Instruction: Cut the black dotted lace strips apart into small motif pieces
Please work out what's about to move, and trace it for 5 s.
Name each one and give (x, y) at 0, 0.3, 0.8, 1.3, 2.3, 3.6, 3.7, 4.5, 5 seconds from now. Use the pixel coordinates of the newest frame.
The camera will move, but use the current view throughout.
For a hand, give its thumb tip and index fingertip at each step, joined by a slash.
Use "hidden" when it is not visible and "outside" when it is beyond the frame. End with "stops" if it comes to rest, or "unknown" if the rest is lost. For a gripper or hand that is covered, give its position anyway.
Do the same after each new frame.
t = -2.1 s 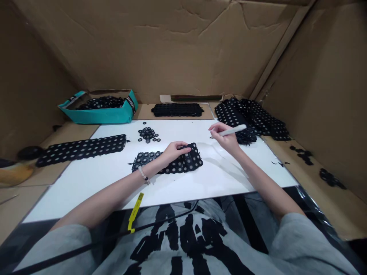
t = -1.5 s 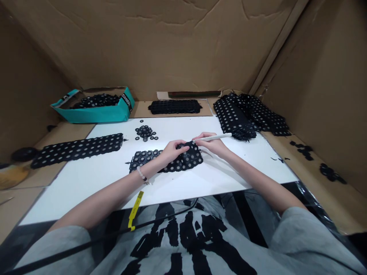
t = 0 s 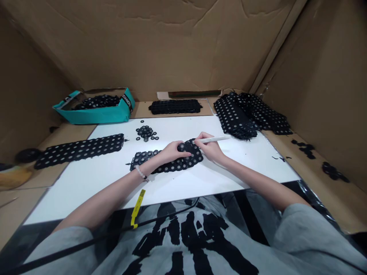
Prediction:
small black motif piece: hidden hidden hidden hidden hidden (183, 140) (170, 134) (201, 144) (305, 146)
left hand: (192, 154)/(187, 150) (191, 151)/(188, 150) (191, 150)/(185, 152) (188, 149)/(184, 146) (174, 136)/(177, 140) (180, 140)/(181, 140) (172, 136)/(172, 136) (202, 147)/(198, 139) (168, 152)/(167, 145)
right hand: (196, 142)/(198, 145) (197, 144)/(199, 146) (196, 146)/(198, 148) (195, 143)/(198, 146) (196, 144)/(199, 145) (198, 145)/(200, 146) (198, 145)/(200, 146) (196, 151)/(193, 144) (307, 147)/(301, 143)

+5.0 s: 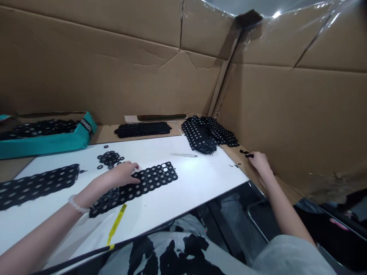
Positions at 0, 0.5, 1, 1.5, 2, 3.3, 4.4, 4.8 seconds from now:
black dotted strip: (138, 185) (135, 187) (110, 199) (110, 200) (107, 201) (106, 201) (118, 196) (119, 196)
white pen-shaped craft knife: (183, 155) (183, 155) (176, 148) (168, 163) (167, 163) (167, 164) (162, 163) (162, 164)
left hand: (140, 180)/(139, 171) (119, 189)/(123, 182) (147, 175)/(147, 169) (153, 178)/(150, 174) (151, 175)/(150, 174) (152, 177)/(146, 179) (147, 175)/(147, 175) (147, 175)/(148, 176)

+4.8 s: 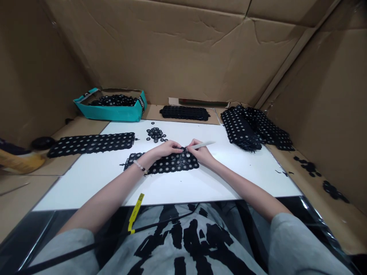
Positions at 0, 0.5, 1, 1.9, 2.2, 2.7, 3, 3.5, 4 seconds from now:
black dotted strip: (163, 163) (163, 164) (164, 164) (169, 164) (169, 164) (170, 164) (170, 164) (176, 163) (176, 164)
left hand: (184, 152)/(183, 153) (184, 157)/(178, 157) (183, 158)/(179, 159) (184, 154)/(184, 155) (185, 158)/(182, 155) (186, 157)/(179, 157) (184, 157)/(176, 158) (183, 155)/(181, 154) (186, 154)/(184, 155)

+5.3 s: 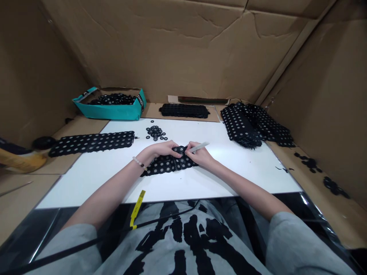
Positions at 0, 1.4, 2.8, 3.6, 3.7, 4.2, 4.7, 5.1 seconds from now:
black dotted strip: (176, 162) (178, 161) (179, 162) (180, 162) (181, 161) (184, 162) stops

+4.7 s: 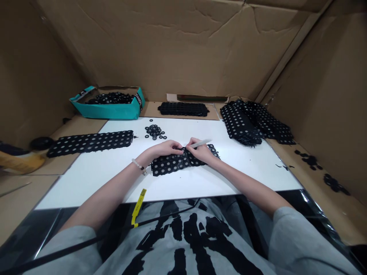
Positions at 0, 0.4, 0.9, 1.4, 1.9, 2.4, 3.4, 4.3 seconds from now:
black dotted strip: (185, 160) (184, 160) (185, 158) (184, 159) (187, 158) (188, 159) (189, 158) (194, 156)

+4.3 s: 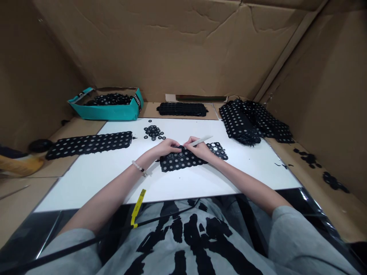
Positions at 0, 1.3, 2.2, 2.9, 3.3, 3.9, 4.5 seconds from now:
left hand: (183, 150)/(180, 151) (178, 152)/(177, 151) (178, 155)/(175, 152) (178, 156)/(172, 156) (175, 151)/(173, 151) (176, 150)/(173, 151) (175, 155)/(172, 152)
right hand: (186, 146)/(188, 147) (187, 147)/(190, 148) (183, 146)/(186, 148) (182, 149)/(184, 151) (184, 142)/(185, 144) (180, 148)/(180, 147) (182, 148)/(183, 150)

